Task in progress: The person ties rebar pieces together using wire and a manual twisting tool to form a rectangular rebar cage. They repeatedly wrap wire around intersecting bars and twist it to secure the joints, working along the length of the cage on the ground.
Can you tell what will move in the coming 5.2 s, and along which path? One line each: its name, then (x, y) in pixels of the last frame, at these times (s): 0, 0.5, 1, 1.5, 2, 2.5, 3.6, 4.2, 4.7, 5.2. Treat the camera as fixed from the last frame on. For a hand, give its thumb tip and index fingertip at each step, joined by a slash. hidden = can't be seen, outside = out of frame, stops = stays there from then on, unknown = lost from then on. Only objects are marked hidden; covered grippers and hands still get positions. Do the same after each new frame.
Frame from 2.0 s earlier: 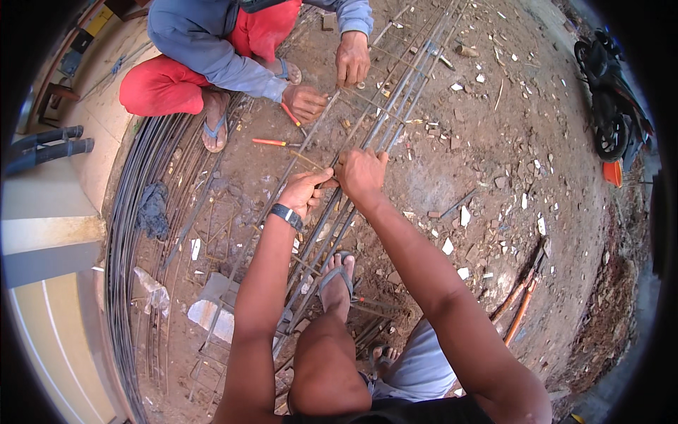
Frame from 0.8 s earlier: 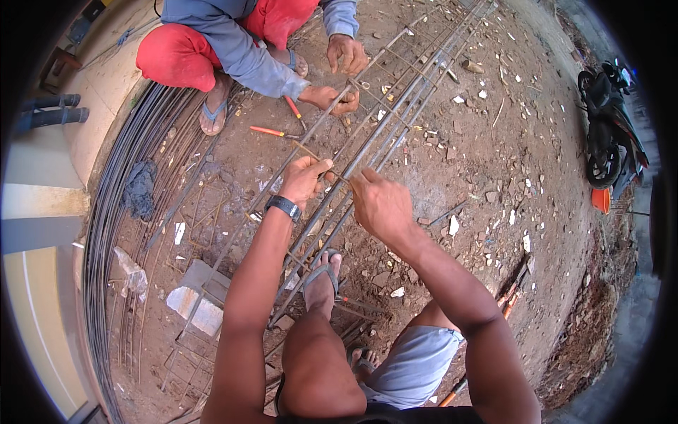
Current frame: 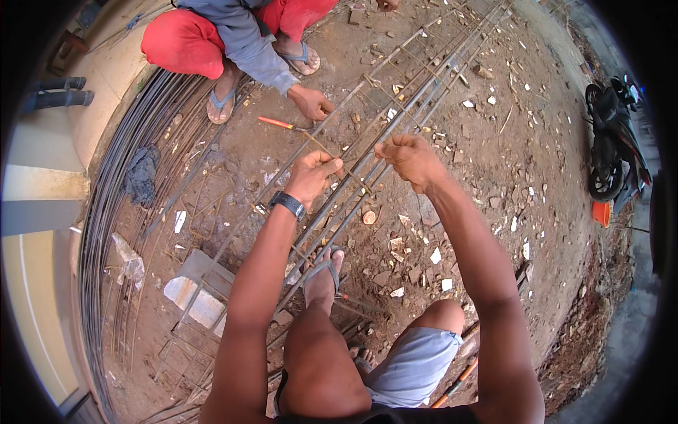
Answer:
metal tying pincers with worn orange handles: (354, 304) (350, 304) (391, 290) (404, 174) (371, 158) (370, 155) (377, 165) (388, 167) (363, 151) (373, 166)
length of thin tie wire: (366, 157) (344, 171) (342, 166) (350, 163) (347, 160) (344, 159) (346, 165) (353, 169) (345, 164) (341, 165)
right hand: (371, 145)/(383, 160) (355, 318)/(361, 296) (402, 301)/(394, 286) (444, 193)/(416, 161) (430, 158)/(389, 135) (408, 149)/(415, 136) (419, 173)/(411, 144) (406, 189)/(431, 190) (411, 142)/(406, 126) (402, 186)/(425, 192)

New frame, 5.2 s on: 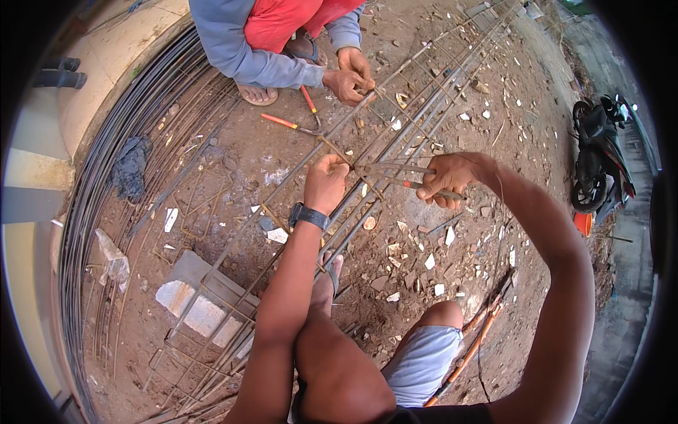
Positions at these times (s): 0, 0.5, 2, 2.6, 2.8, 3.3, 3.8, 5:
metal tying pincers with worn orange handles: (398, 174) (388, 225) (484, 228) (501, 203) (537, 161) (535, 75) (510, 46) (492, 43)
length of thin tie wire: (355, 170) (478, 321) hidden (500, 190) (521, 155) (519, 75) hidden (489, 42)
left hand: (347, 167)/(346, 163) (456, 289)/(463, 245) (491, 209)/(482, 213) (503, 188)/(492, 188) (526, 154)/(520, 157) (520, 70)/(515, 77) (481, 42)/(477, 40) (486, 38)/(484, 42)
right hand: (418, 195)/(437, 202) (397, 261)/(400, 249) (488, 235)/(489, 229) (503, 205)/(503, 205) (538, 161)/(534, 157) (536, 75)/(533, 78) (510, 46)/(509, 49) (493, 41)/(493, 45)

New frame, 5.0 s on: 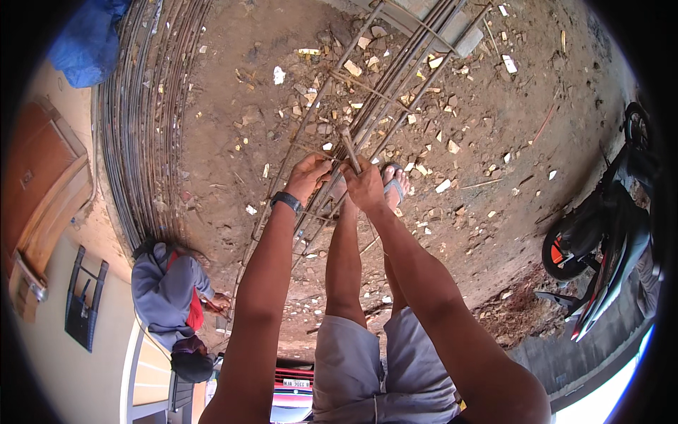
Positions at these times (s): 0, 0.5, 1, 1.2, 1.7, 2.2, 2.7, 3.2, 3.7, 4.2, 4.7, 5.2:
metal tying pincers with worn orange handles: (352, 154) (359, 151) (361, 155) (359, 158) (381, 172) (348, 156) (351, 169) (350, 141) (355, 148) (320, 136) (346, 169) (348, 136)
length of thin tie wire: (339, 165) (363, 220) (344, 166) (342, 169) (353, 220) (339, 173) (339, 173) (341, 165) (338, 160) (345, 187) (344, 205) (348, 176)
left hand: (329, 161)/(330, 162) (321, 165)/(326, 167) (330, 159)/(330, 158) (333, 158)/(332, 158) (334, 157)/(331, 159) (335, 157)/(332, 160) (334, 158)/(331, 159) (339, 152)/(338, 158) (342, 153)/(337, 152) (335, 156)/(336, 156) (334, 155)/(335, 154) (340, 154)/(341, 153)
right hand: (344, 167)/(348, 168) (346, 170)/(346, 169) (345, 168)/(346, 169) (343, 171)/(347, 169) (357, 171)/(358, 171) (343, 174)/(344, 177) (334, 171)/(339, 173) (342, 155)/(342, 154) (340, 165)/(340, 166) (330, 152)/(335, 149) (347, 177)/(353, 177) (349, 153)/(355, 153)

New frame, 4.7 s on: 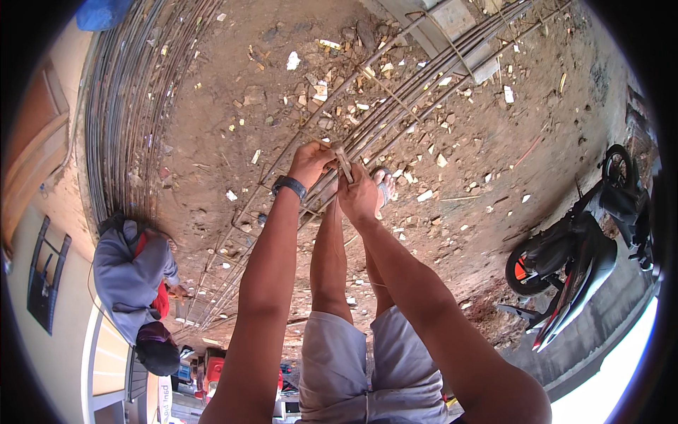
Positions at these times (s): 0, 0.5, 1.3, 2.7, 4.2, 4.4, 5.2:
metal tying pincers with worn orange handles: (344, 166) (356, 134) (378, 195) (359, 203) (359, 190) (364, 198) (486, 178)
length of thin tie wire: (337, 201) (347, 173) (383, 262) (349, 163) hidden hidden hidden
left hand: (335, 150)/(334, 150) (341, 150)/(341, 150) (336, 160)/(340, 153) (342, 150)/(344, 151) (345, 154)/(340, 157) (333, 161)/(330, 164) (461, 147)/(463, 143)
right hand: (345, 174)/(350, 175) (355, 151)/(359, 152) (370, 202)/(376, 198) (368, 171)/(339, 195) (353, 207)/(366, 221) (350, 204)/(356, 224) (470, 202)/(470, 192)

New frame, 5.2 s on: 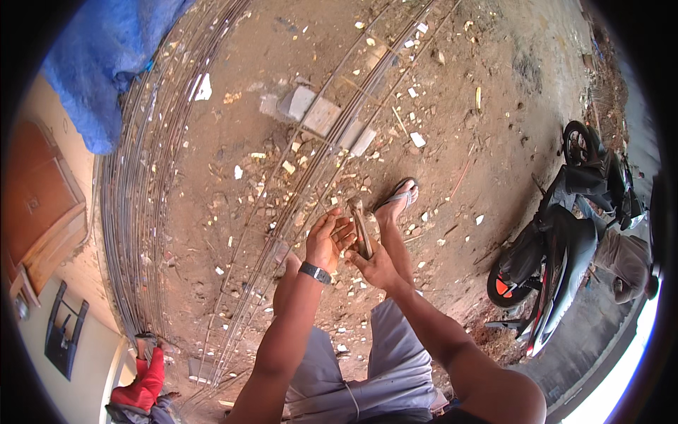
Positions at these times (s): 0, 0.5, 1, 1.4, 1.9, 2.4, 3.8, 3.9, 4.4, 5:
metal tying pincers with worn orange handles: (362, 232) (471, 138) (493, 95) (491, 56) (448, 22) (460, 26) (439, 36) (439, 37) (440, 37) (426, 33)
length of thin tie wire: hidden (467, 182) (477, 96) (482, 62) (441, 33) (450, 38) (431, 47) (431, 47) (426, 44) (454, 68)
left hand: (332, 218)/(339, 213) (401, 114)/(391, 113) (403, 42)/(394, 37) (401, 48)/(394, 55) (406, 49)/(400, 53) (423, 41)/(416, 49) (413, 38)/(411, 43) stops
right hand: (347, 254)/(353, 246) (461, 144)/(454, 144) (484, 101)/(479, 103) (485, 62)/(481, 64) (442, 27)/(440, 30) (452, 33)/(450, 34) (430, 45)/(430, 48) (430, 45)/(430, 48) (430, 45)/(429, 47) (422, 40)/(417, 41)

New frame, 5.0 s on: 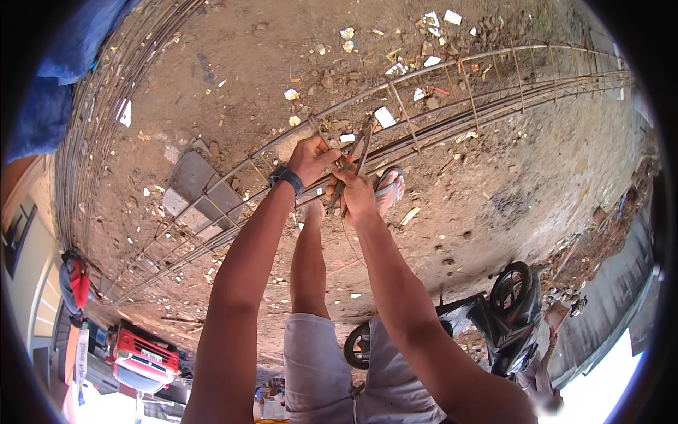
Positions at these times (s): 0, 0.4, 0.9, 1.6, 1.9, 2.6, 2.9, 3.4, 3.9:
metal tying pincers with worn orange handles: (357, 157) (353, 155) (335, 128) (338, 161) (344, 138) (372, 204) (372, 191) (363, 201) (394, 173)
length of thin tie wire: (345, 228) (341, 244) (332, 159) (355, 248) (346, 158) (352, 173) (353, 167) (341, 268) (390, 221)
left hand: (340, 151)/(329, 154) (335, 153)/(330, 158) (334, 155)/(331, 151) (344, 151)/(340, 156) (348, 150)/(342, 155) (342, 164)/(346, 154) (348, 172)/(345, 150) (350, 164)/(352, 157) (361, 142)/(361, 146)
right hand: (337, 169)/(335, 163) (339, 162)/(336, 159) (339, 151)/(344, 142) (342, 178)/(352, 177) (351, 151)/(358, 154) (369, 217)/(374, 218) (369, 200)/(381, 199) (365, 206)/(366, 220) (412, 198)/(417, 183)

